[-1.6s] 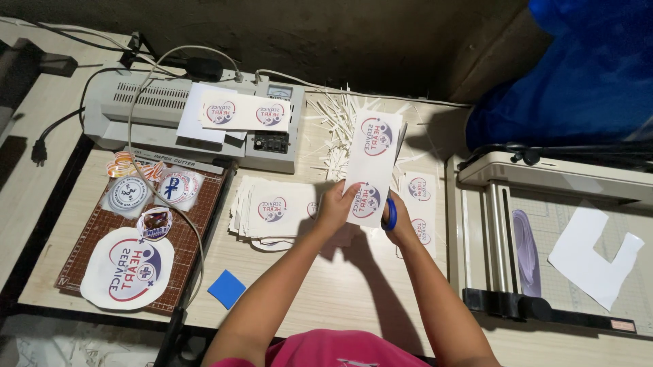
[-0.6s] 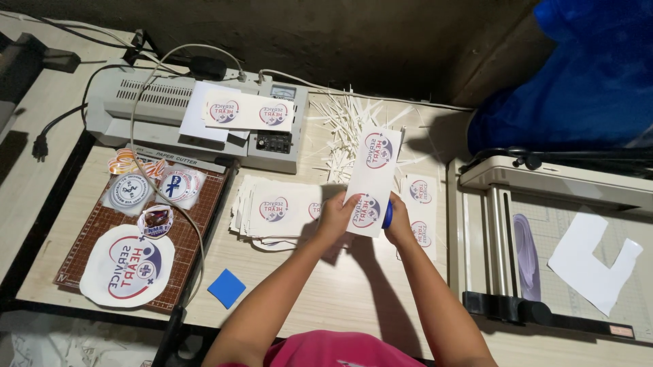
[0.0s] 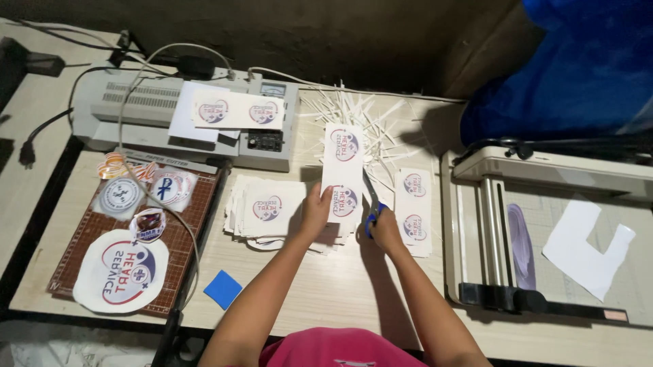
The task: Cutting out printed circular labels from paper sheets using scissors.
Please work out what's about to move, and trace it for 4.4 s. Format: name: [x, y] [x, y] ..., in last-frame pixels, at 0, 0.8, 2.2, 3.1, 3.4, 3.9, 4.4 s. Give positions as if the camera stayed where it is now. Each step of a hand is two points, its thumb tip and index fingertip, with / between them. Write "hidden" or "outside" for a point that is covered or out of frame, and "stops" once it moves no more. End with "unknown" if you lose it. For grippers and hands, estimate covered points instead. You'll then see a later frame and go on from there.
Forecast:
blue-handled scissors: [373, 203] hidden [364, 215] stops
paper strip with two heart logos: [344, 173] [402, 185] [403, 216] stops
paper strip with two heart logos: [283, 209] [283, 209] [283, 209] [290, 212] [291, 212] [309, 191] [311, 183]
left hand: [332, 187]/[333, 186] [372, 205]/[370, 198] [264, 215]/[241, 206] [269, 221]/[247, 203] [266, 218]/[248, 198] [260, 199]/[267, 190] [311, 191]/[319, 200]
right hand: [371, 223]/[379, 215] [402, 199]/[396, 200] [327, 235]/[322, 200] [327, 224]/[338, 200] [331, 212]/[340, 204] [357, 187]/[355, 187] [370, 200]/[373, 202]

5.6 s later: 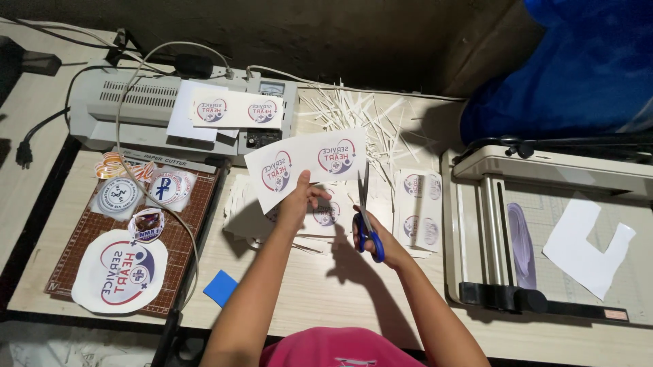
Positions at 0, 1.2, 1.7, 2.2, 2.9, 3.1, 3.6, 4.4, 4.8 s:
blue-handled scissors: [364, 212] [368, 203] [367, 203] [367, 204] [373, 200] [372, 198] [369, 215] [369, 198] [373, 176]
paper strip with two heart logos: [307, 165] [317, 171] [320, 174] [301, 172] [320, 186] [317, 185] [296, 175] [316, 179] [339, 213]
left hand: [306, 171]/[322, 184] [313, 176]/[327, 188] [316, 182]/[327, 192] [300, 180]/[311, 191] [317, 195]/[325, 200] [315, 194]/[324, 201] [296, 185]/[312, 206] [315, 188]/[323, 195] [330, 216]/[327, 224]
right hand: [370, 246]/[354, 206] [363, 226]/[358, 202] [355, 223]/[359, 206] [376, 224]/[356, 207] [362, 214]/[362, 198] [361, 213]/[362, 201] [362, 235]/[359, 217] [358, 209]/[358, 200] [364, 201]/[360, 180]

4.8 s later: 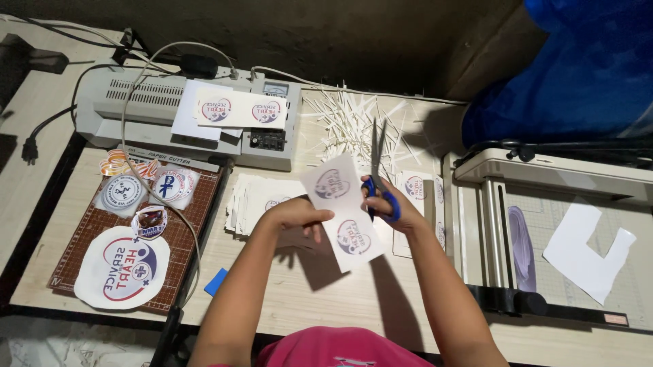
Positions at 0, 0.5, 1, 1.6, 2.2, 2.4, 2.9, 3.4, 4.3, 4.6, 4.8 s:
blue-handled scissors: [375, 174] [387, 172] [359, 221] [359, 218] [367, 209] [368, 209] [375, 204] [382, 200] [384, 193] [403, 168] [402, 166]
paper strip with two heart logos: [342, 212] [343, 146] [329, 127] [331, 127] [345, 142] [347, 145] [354, 158] [361, 168] [361, 180] [342, 204] [343, 203]
left hand: [332, 215]/[329, 223] [327, 169]/[329, 176] [315, 149]/[311, 162] [316, 150]/[313, 163] [330, 163]/[332, 166] [332, 168]/[334, 170] [339, 178]/[343, 178] [343, 186]/[343, 191] [342, 193]/[344, 194] [323, 204]/[325, 202] [320, 197]/[324, 194]
right hand: [367, 200]/[363, 180] [370, 190]/[377, 171] [361, 251]/[348, 218] [349, 240]/[348, 223] [355, 227]/[356, 213] [356, 226]/[358, 222] [359, 222]/[360, 205] [363, 215]/[365, 196] [371, 195]/[371, 182] [396, 185]/[389, 181] [384, 187]/[390, 167]

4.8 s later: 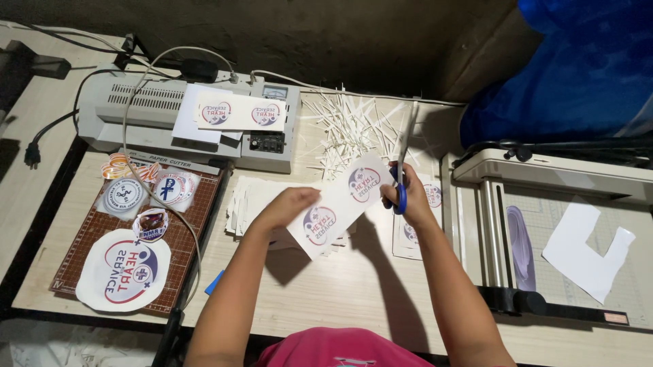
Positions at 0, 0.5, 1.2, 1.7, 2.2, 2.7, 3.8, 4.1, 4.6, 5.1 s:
blue-handled scissors: [400, 166] [400, 170] [371, 198] [373, 195] [375, 191] [377, 191] [398, 162] [377, 187] [357, 207] [359, 204]
paper strip with two heart logos: [342, 204] [334, 166] [317, 149] [316, 150] [325, 153] [328, 156] [366, 172] [336, 131] [330, 120] [331, 118]
left hand: [319, 198]/[323, 195] [344, 178]/[351, 190] [329, 153]/[341, 161] [328, 154]/[340, 158] [333, 157]/[347, 168] [337, 162]/[348, 172] [352, 192]/[351, 198] [325, 156]/[327, 160] [322, 148]/[320, 157] [323, 148]/[322, 156]
right hand: [383, 187]/[388, 168] [376, 184]/[388, 165] [366, 223]/[361, 194] [364, 219]/[361, 197] [364, 209]/[363, 192] [363, 207]/[366, 195] [377, 176]/[390, 158] [368, 204]/[363, 191] [356, 233]/[346, 206] [350, 227]/[347, 209]

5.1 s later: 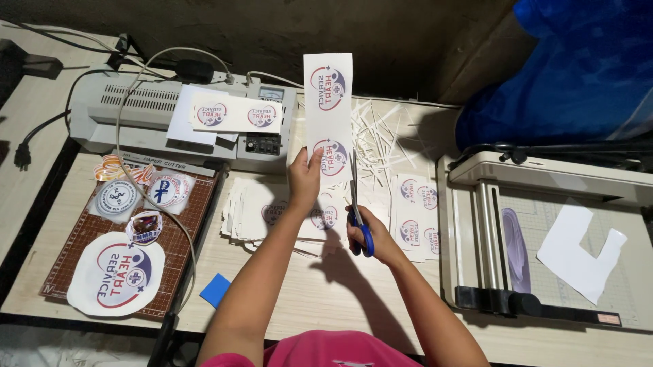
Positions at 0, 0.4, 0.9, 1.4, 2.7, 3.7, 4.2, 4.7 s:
blue-handled scissors: [356, 206] [358, 204] [366, 199] [379, 191] [391, 189] [409, 165] [411, 170] [373, 202]
paper strip with two heart logos: [329, 120] [334, 123] [351, 132] [363, 141] [374, 166] [349, 203] [335, 175] [309, 157]
left hand: [321, 150]/[320, 158] [324, 154]/[327, 160] [338, 162]/[335, 175] [348, 169]/[353, 172] [360, 193]/[361, 194] [328, 213]/[330, 212] [352, 209]/[354, 207] [327, 159]/[332, 155]
right hand: [348, 229]/[345, 211] [349, 225]/[347, 209] [351, 216]/[353, 205] [360, 203]/[361, 186] [375, 190]/[376, 175] [391, 182]/[395, 164] [386, 180]/[399, 163] [370, 229]/[362, 194]

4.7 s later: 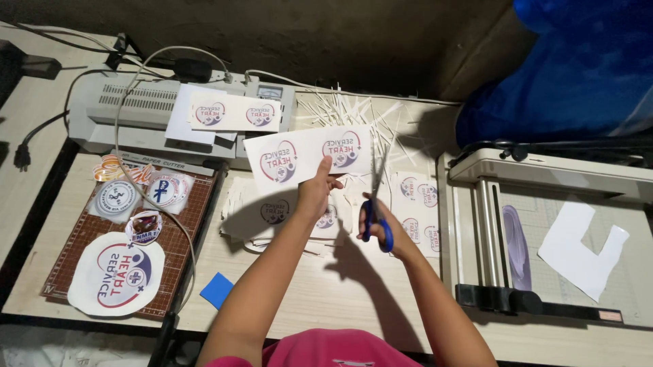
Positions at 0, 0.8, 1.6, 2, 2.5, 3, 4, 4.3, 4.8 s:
blue-handled scissors: [373, 201] [368, 201] [372, 199] [367, 217] [362, 231] stops
paper strip with two heart logos: [431, 217] [431, 217] [431, 217] [431, 217] [431, 217] [435, 200] hidden hidden hidden
paper strip with two heart logos: [309, 156] [310, 159] [312, 165] [314, 177] [352, 176] [373, 179] [410, 203] [411, 206] [403, 212]
left hand: [327, 158]/[332, 154] [329, 160]/[336, 159] [329, 170]/[333, 167] [332, 188]/[333, 189] [357, 192]/[351, 191] [372, 193]/[367, 196] [403, 221]/[399, 201] [387, 215]/[388, 204] [271, 211]/[244, 188]
right hand: [371, 229]/[362, 193] [354, 223]/[357, 203] [356, 215]/[374, 196] [368, 231]/[378, 212] [375, 227]/[378, 226] [419, 208]/[427, 207] [420, 208]/[427, 197] [403, 208]/[408, 202] [325, 215]/[332, 187]

